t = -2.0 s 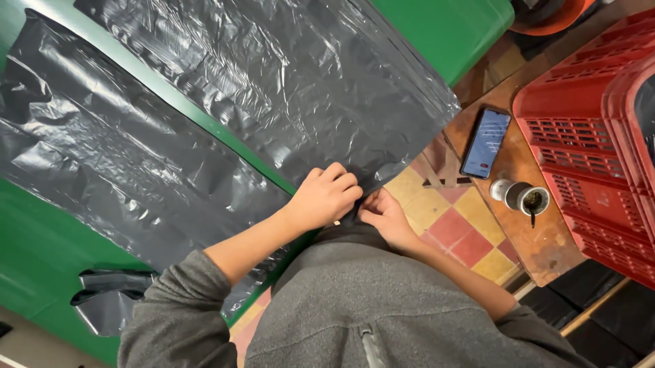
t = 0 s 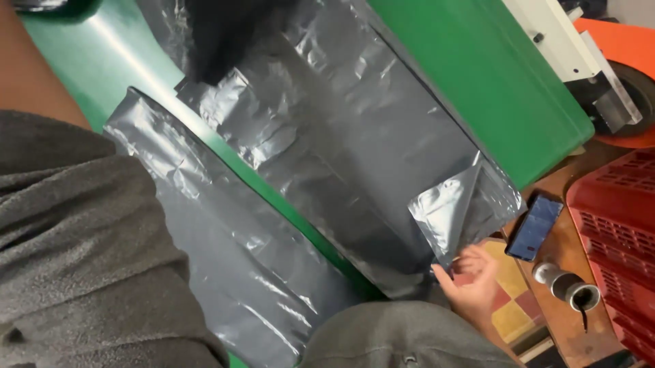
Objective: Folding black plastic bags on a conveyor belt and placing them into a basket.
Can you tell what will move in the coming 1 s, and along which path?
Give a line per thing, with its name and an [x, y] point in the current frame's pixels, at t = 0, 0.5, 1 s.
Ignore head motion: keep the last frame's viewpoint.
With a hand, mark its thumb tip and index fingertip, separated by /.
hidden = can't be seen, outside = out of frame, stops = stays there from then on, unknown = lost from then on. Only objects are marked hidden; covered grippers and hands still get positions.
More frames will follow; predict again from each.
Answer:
black plastic bag: [358, 153] [358, 153] [343, 169]
right hand: [434, 268]/[471, 246] [463, 249]/[505, 223] [482, 215]/[506, 206]

